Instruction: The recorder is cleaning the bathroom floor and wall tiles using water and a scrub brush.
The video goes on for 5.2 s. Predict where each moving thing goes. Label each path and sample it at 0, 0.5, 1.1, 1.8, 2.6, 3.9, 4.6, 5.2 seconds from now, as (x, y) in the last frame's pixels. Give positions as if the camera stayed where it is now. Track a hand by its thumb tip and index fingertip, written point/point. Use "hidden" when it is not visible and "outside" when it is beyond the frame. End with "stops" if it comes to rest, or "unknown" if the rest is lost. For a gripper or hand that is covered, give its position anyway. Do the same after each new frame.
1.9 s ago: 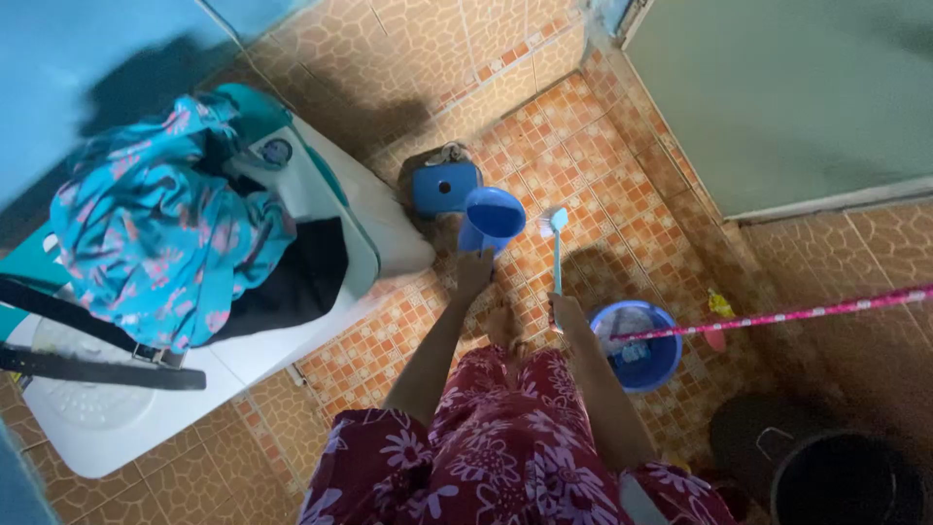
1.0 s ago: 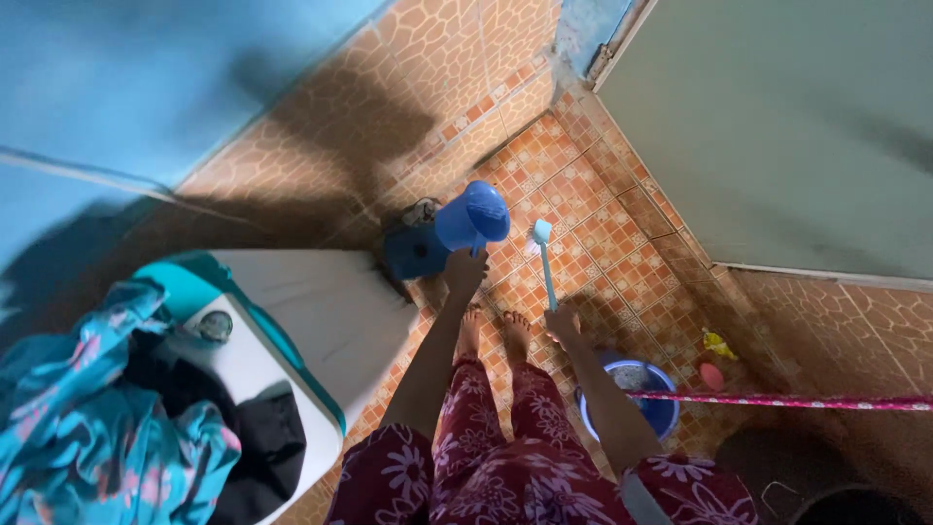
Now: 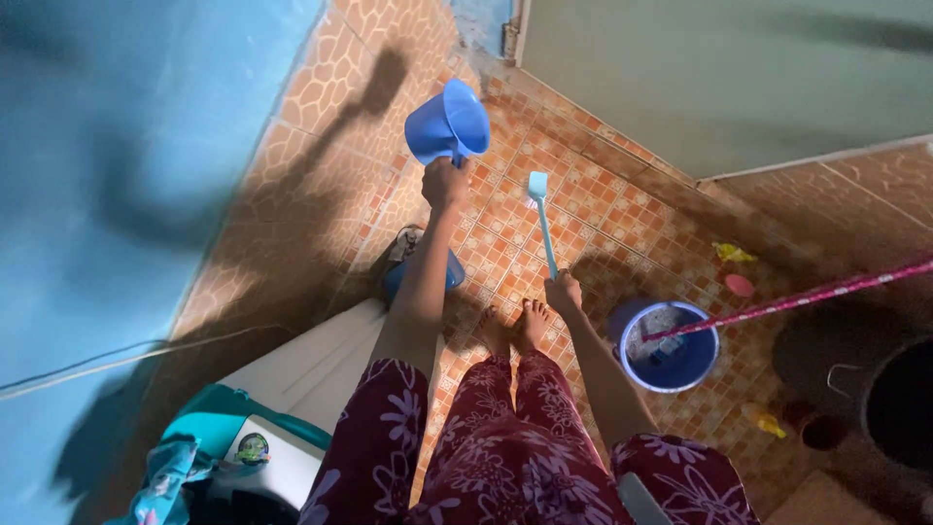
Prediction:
blue plastic water dipper: (448, 125) (512, 119) (592, 118) (653, 135) (615, 156) (451, 209) (528, 310) (595, 357)
light blue long-handled scrub brush: (544, 223) (590, 243) (628, 259) (648, 273) (643, 275) (566, 278) (598, 337) (627, 405)
left hand: (471, 157)/(462, 172) (526, 153)/(514, 165) (599, 155)/(584, 162) (651, 175)/(635, 176) (613, 190)/(600, 199) (469, 242)/(453, 249) (543, 345)/(529, 344) (593, 395)/(579, 393)
right hand: (546, 277)/(558, 279) (580, 299)/(593, 298) (616, 309)/(626, 316) (633, 320)/(640, 327) (628, 324)/(637, 325) (567, 330)/(581, 328) (605, 391)/(616, 389) (619, 458)/(628, 460)

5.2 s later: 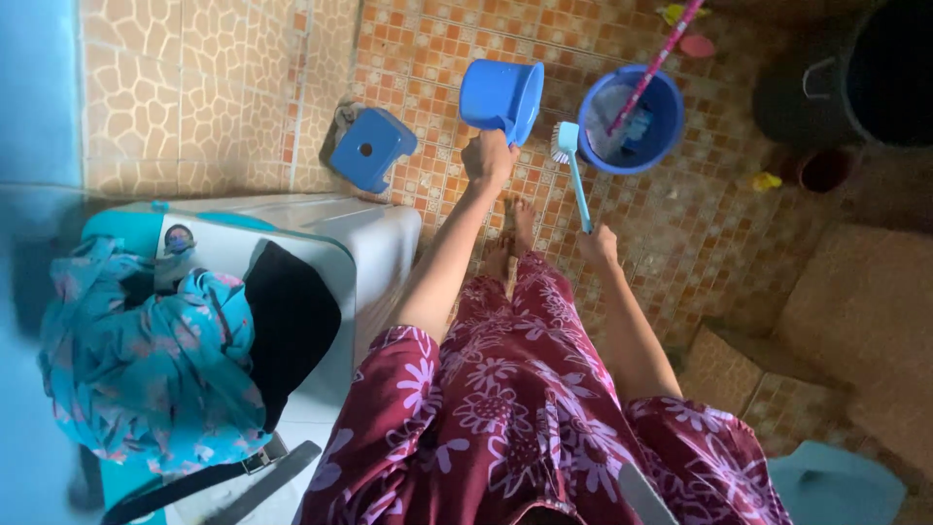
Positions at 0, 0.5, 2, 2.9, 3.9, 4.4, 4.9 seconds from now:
blue plastic water dipper: (501, 99) (573, 145) (869, 206) outside outside outside outside
light blue long-handled scrub brush: (574, 175) (606, 232) (763, 311) (853, 282) (837, 346) (830, 356) (842, 348)
left hand: (515, 145)/(501, 150) (571, 191)/(557, 190) (815, 248)/(802, 240) outside outside outside outside
right hand: (581, 230)/(592, 233) (595, 282)/(605, 285) (731, 345)/(726, 356) (814, 309)/(809, 317) (803, 365)/(795, 371) (800, 374)/(789, 380) (804, 375)/(796, 382)

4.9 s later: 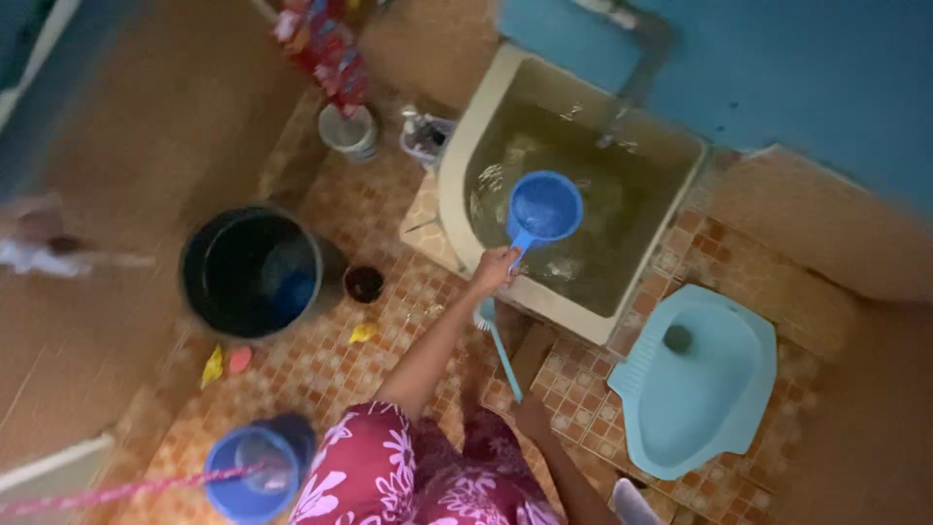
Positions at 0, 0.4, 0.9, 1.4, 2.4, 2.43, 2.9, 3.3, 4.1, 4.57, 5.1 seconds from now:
blue plastic water dipper: (544, 210) (423, 247) (259, 421) outside outside outside outside outside outside outside outside
light blue long-handled scrub brush: (500, 350) (474, 351) (394, 384) (325, 476) outside outside outside outside outside outside outside
left hand: (520, 249)/(519, 262) (416, 302)/(420, 315) (295, 463)/(308, 471) outside outside outside outside outside outside outside outside
right hand: (512, 407)/(524, 405) (488, 390)/(502, 394) (439, 404)/(443, 390) (372, 469)/(383, 448) outside/(240, 524) outside outside outside outside outside outside

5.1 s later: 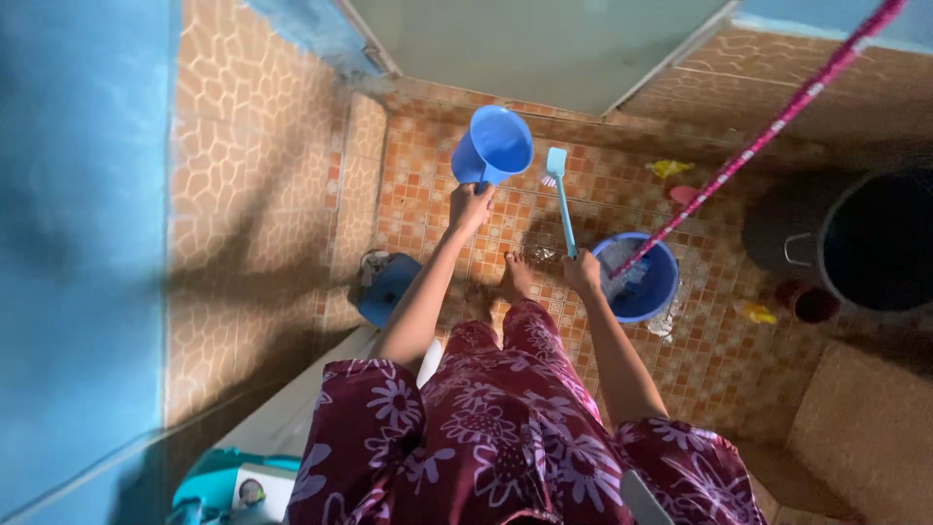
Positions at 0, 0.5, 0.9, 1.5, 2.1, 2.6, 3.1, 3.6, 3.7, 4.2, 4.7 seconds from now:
blue plastic water dipper: (493, 146) (553, 155) (524, 159) (431, 162) (399, 156) (404, 148) (396, 146) (397, 162) (397, 164) (397, 170) (404, 174)
light blue long-handled scrub brush: (561, 200) (607, 209) (567, 202) (475, 187) (450, 159) (443, 144) (440, 163) (443, 159) (450, 179) (448, 169) (448, 156)
left hand: (495, 181)/(491, 196) (545, 187)/(539, 200) (516, 193)/(512, 206) (435, 193)/(437, 201) (404, 178)/(407, 184) (406, 161)/(412, 168) (403, 165)/(411, 171) (404, 181)/(410, 188) (405, 184)/(411, 192) (405, 188)/(411, 197) (411, 195)/(417, 201)
right hand: (564, 253)/(577, 254) (598, 261)/(607, 265) (568, 245)/(578, 247) (488, 214)/(499, 209) (477, 183)/(484, 177) (468, 173)/(466, 163) (463, 201)/(464, 185) (465, 202)/(465, 197) (477, 225)/(466, 210) (475, 218)/(476, 205) (477, 206)/(480, 197)

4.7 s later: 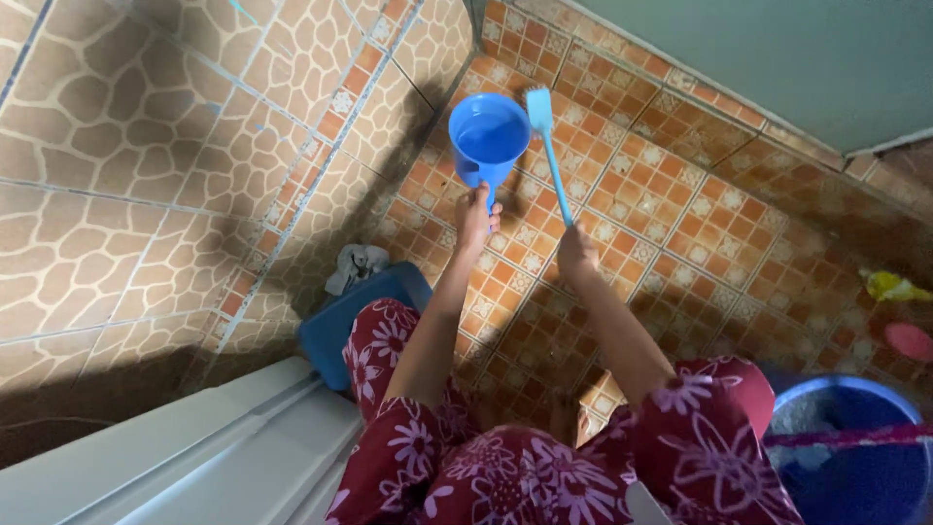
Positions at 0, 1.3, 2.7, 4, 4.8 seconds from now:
blue plastic water dipper: (488, 140) (486, 155) (414, 178) (390, 189) (377, 169)
light blue long-handled scrub brush: (551, 155) (534, 248) (487, 237) (482, 191) (462, 249)
left hand: (484, 182)/(488, 196) (484, 190)/(486, 209) (415, 218)/(426, 232) (407, 223)/(415, 236) (391, 201)/(400, 213)
right hand: (565, 249)/(575, 236) (562, 339)/(565, 327) (530, 311)/(529, 298) (518, 269)/(526, 255) (519, 301)/(525, 298)

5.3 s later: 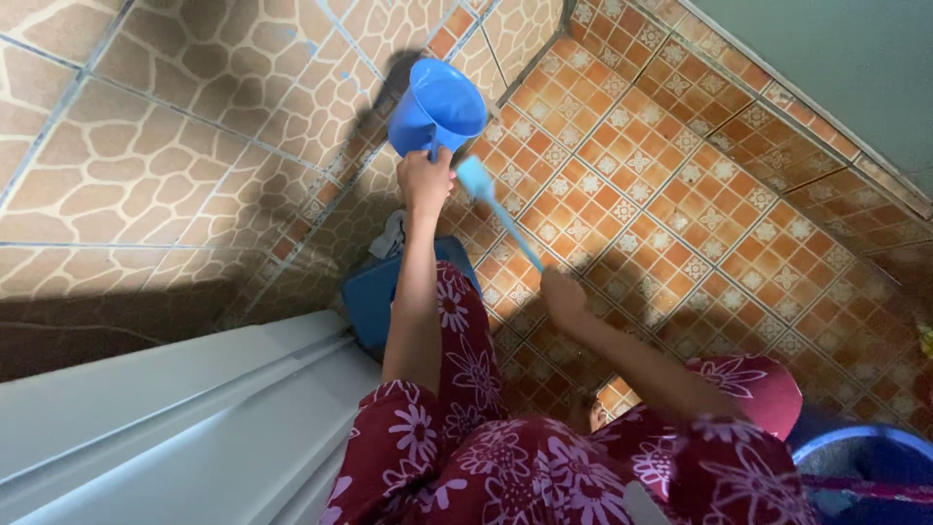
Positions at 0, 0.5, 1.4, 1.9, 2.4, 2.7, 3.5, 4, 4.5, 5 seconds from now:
blue plastic water dipper: (437, 109) (470, 83) (518, 32) (549, 6) outside (616, 20) (648, 131) (647, 133) (660, 151) (658, 187)
light blue long-handled scrub brush: (500, 213) (601, 186) (638, 142) (569, 129) (664, 151) (678, 208) (667, 202) (691, 193) (621, 284) (655, 277)
left hand: (446, 146)/(448, 166) (476, 125)/(477, 147) (520, 89)/(514, 115) (556, 58)/(541, 77) (582, 25)/(560, 44) (598, 56)/(592, 79) (620, 176)/(611, 198) (617, 181)/(607, 202) (628, 194)/(617, 215) (623, 229)/(611, 250)
right hand: (549, 278)/(554, 275) (610, 263)/(630, 255) (643, 227)/(644, 216) (577, 195)/(580, 192) (695, 220)/(704, 211) (679, 293)/(694, 262) (647, 292)/(661, 287) (682, 278)/(696, 272) (592, 366)/(611, 358) (615, 362)/(639, 348)

